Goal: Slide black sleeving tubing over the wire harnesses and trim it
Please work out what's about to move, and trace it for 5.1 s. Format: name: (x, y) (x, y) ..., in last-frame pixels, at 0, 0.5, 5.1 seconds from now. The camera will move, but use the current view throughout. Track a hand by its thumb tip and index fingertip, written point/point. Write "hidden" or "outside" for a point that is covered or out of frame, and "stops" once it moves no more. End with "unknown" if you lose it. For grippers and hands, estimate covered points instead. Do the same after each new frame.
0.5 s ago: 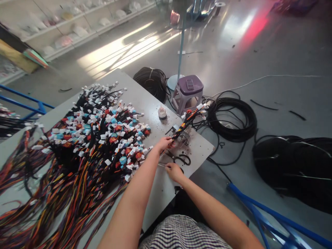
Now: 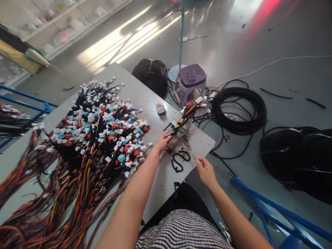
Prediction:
wire harness with connectors: (177, 127) (177, 125) outside
thin metal rod: (190, 152) (178, 151) hidden
left hand: (174, 135)/(172, 138) (173, 135)/(172, 137) outside
right hand: (195, 159)/(193, 159) (183, 150)/(182, 153) unknown

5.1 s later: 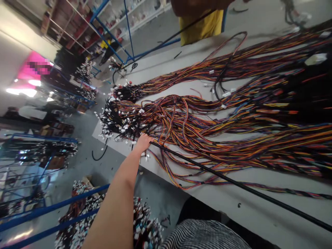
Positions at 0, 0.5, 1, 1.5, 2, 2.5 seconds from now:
wire harness with connectors: (218, 174) (313, 199) outside hidden hidden hidden
black sleeving tube: (233, 182) (274, 194) outside outside outside hidden

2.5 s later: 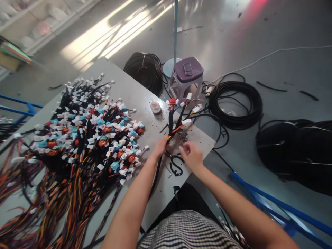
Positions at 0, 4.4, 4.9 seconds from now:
wire harness with connectors: hidden outside (135, 214)

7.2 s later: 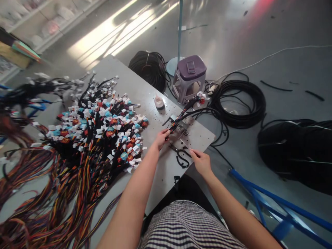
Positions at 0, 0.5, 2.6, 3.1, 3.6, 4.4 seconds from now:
wire harness with connectors: (178, 120) (175, 123) (154, 150) stops
black sleeving tube: hidden hidden (177, 190) (153, 220) (157, 212) (163, 200)
thin metal rod: (184, 145) (176, 135) (170, 132) stops
small squeeze bottle: (159, 103) (159, 103) (159, 103) (159, 103) (164, 101) (196, 130)
left hand: (172, 130)/(172, 130) (170, 127)/(173, 130) (112, 191)/(116, 195) (132, 209)/(139, 216) unknown
right hand: (190, 151)/(188, 150) (179, 128)/(177, 133) unknown

